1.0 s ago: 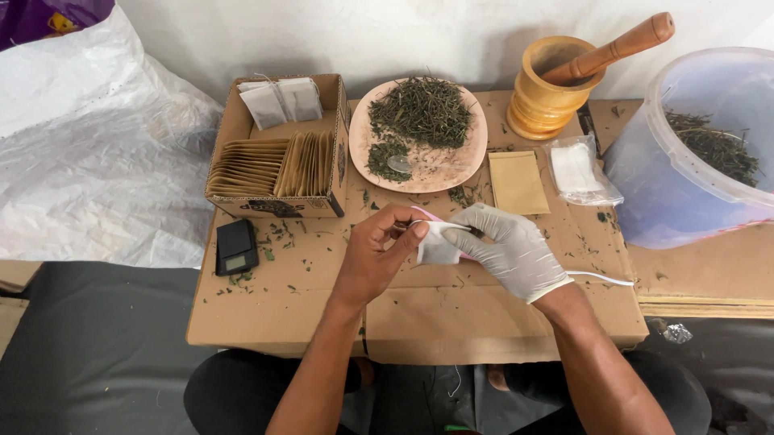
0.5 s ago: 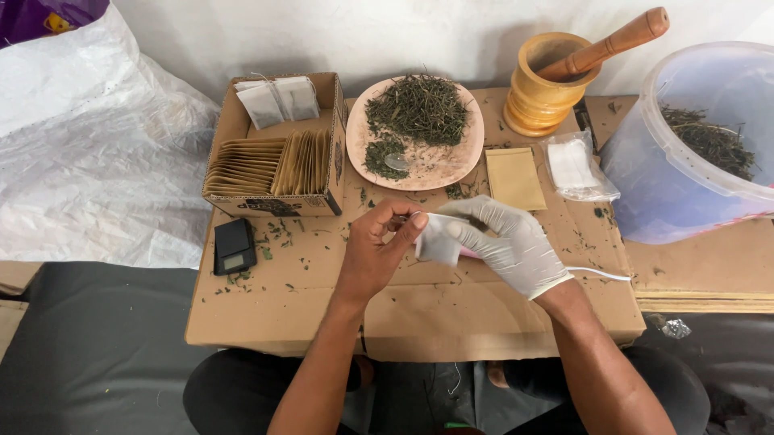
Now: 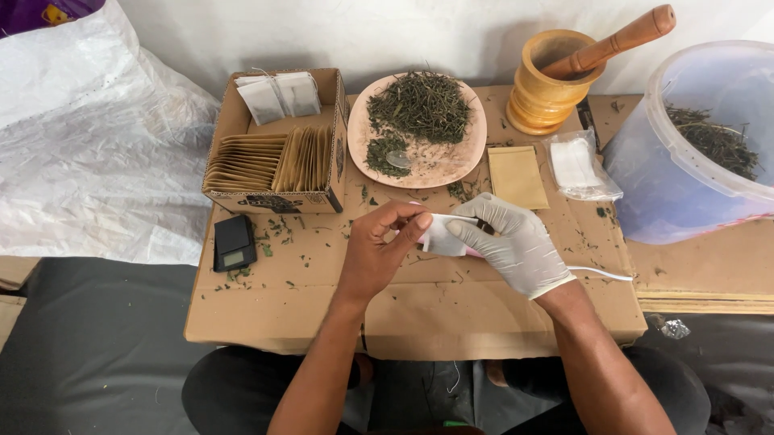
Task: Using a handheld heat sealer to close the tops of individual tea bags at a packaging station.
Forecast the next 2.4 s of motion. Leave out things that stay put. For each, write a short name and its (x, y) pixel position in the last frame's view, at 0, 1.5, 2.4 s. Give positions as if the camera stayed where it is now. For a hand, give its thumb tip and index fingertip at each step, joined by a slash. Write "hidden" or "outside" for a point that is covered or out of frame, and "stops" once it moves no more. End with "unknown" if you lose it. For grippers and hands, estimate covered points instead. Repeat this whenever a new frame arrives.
white tea bag: (445, 234) (380, 220) (370, 222)
pink handheld heat sealer: (469, 250) (447, 233) (468, 200)
left hand: (431, 218)/(435, 215) (378, 225)/(366, 177) (366, 227)/(350, 186)
right hand: (451, 225)/(452, 227) (461, 263)/(482, 223) (466, 228)/(444, 200)

